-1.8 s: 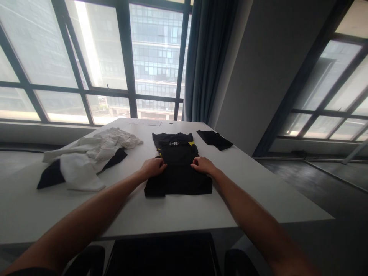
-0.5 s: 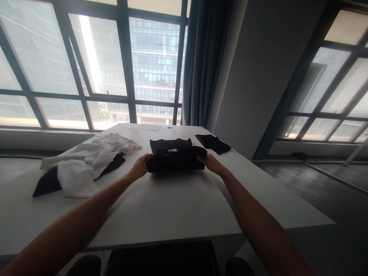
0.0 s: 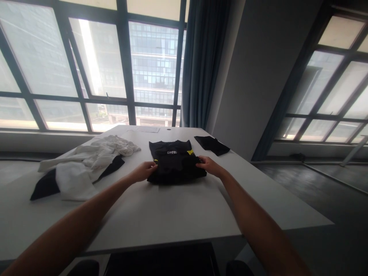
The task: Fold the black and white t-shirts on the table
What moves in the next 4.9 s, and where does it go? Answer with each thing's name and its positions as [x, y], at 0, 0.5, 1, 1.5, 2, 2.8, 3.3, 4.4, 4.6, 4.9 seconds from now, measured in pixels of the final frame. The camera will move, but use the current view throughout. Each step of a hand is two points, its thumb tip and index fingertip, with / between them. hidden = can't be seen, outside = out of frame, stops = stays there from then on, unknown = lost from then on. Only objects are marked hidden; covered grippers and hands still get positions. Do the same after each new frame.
left hand: [161, 169]/[156, 171] [161, 174]/[157, 174] [152, 168]/[151, 167] [154, 161]/[153, 160] [153, 162]/[154, 161] [146, 164]/[146, 160] [158, 169]/[155, 162] [152, 178]/[157, 172] [155, 172]/[158, 168] [151, 164]/[153, 165]
right hand: [195, 165]/[193, 162] [193, 169]/[194, 168] [206, 154]/[204, 163] [198, 155]/[200, 155] [197, 170]/[195, 164] [194, 167]/[194, 161] [191, 167]/[195, 162] [203, 175]/[197, 165] [203, 176]/[196, 167] [197, 164]/[195, 163]

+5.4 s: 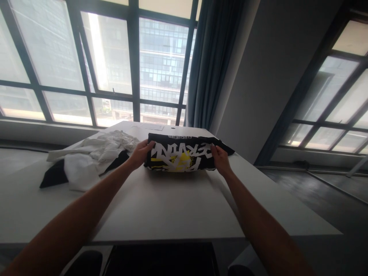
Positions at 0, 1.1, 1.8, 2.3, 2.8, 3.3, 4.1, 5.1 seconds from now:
black t-shirt with white and yellow print: [180, 153] [176, 171] [175, 171] [175, 171] [173, 172] [174, 171] [175, 172] [174, 170]
left hand: [155, 142]/[157, 144] [156, 172]/[153, 169] [144, 175]/[144, 170] [154, 164]/[151, 161] [154, 163]/[147, 158] [156, 161]/[149, 153] [153, 179]/[150, 171] [168, 171]/[164, 163]
right hand: [212, 146]/[212, 155] [198, 166]/[201, 168] [201, 166]/[205, 165] [199, 165]/[200, 162] [197, 162]/[199, 164] [195, 160]/[197, 160] [196, 170]/[199, 167] [183, 168]/[185, 162]

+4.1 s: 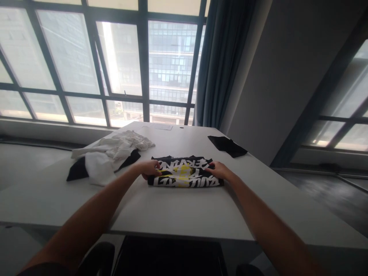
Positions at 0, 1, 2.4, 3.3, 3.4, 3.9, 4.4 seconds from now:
black t-shirt with white and yellow print: [183, 172] [182, 169] [181, 171] [185, 162] [185, 162] [206, 151] [221, 143]
left hand: [162, 178]/[159, 170] [176, 170]/[172, 162] [165, 165]/[161, 159] [162, 156]/[162, 154] [161, 155]/[160, 152] [162, 156]/[160, 153] [162, 157]/[161, 155]
right hand: [204, 170]/[207, 167] [191, 168]/[194, 162] [202, 165]/[201, 167] [197, 143]/[195, 139] [194, 143]/[193, 140] unknown

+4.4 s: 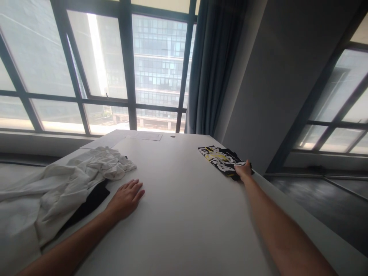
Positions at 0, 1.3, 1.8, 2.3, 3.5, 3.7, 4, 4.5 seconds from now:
black t-shirt with white and yellow print: [223, 159] [232, 167] stops
white t-shirt: [112, 163] [108, 163] [144, 170] [182, 177] [180, 187] [179, 169] [175, 174] [170, 179]
left hand: [143, 191]/[143, 185] [94, 163]/[95, 163] unknown
right hand: [236, 166]/[247, 160] [215, 184]/[215, 184] [209, 183]/[209, 183] [188, 185]/[188, 181] unknown

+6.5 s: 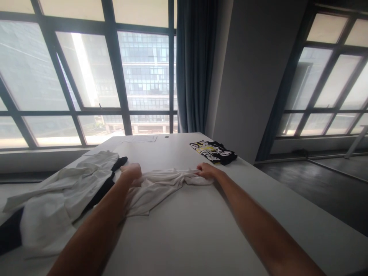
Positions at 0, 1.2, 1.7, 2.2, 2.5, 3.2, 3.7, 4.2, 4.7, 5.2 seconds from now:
white t-shirt: [162, 185] [154, 165] [156, 168] [169, 174] [166, 174] [160, 175] [161, 176] [164, 172] [160, 183] [162, 182]
left hand: [144, 170]/[142, 168] [146, 151]/[145, 141] [154, 176]/[149, 170] [149, 188]/[153, 179] [141, 197]/[150, 191] [123, 184]/[119, 193] [133, 201]/[133, 198] [127, 184]/[132, 180] [136, 187]/[131, 194] [139, 221]/[148, 197]
right hand: [197, 176]/[198, 174] [176, 147]/[180, 138] [178, 177]/[179, 172] unknown

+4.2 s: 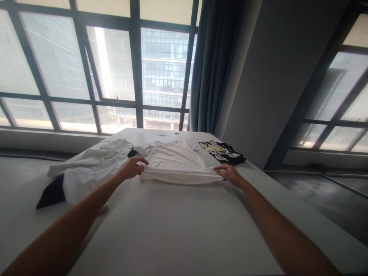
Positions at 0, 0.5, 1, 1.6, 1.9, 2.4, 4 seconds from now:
white t-shirt: [176, 163] [172, 171] [174, 170] [174, 171] [177, 176] [180, 178] [179, 182]
left hand: [144, 167]/[147, 166] [152, 171]/[146, 177] [153, 199]/[160, 182] [152, 182]/[146, 186] [158, 181]/[158, 175] [160, 185]/[162, 176] [168, 202]/[173, 185]
right hand: [216, 172]/[213, 169] [214, 173]/[214, 172] [213, 185]/[212, 183] [221, 176]/[217, 173] [213, 179]/[210, 175] [220, 187]/[217, 184] [219, 199]/[210, 177]

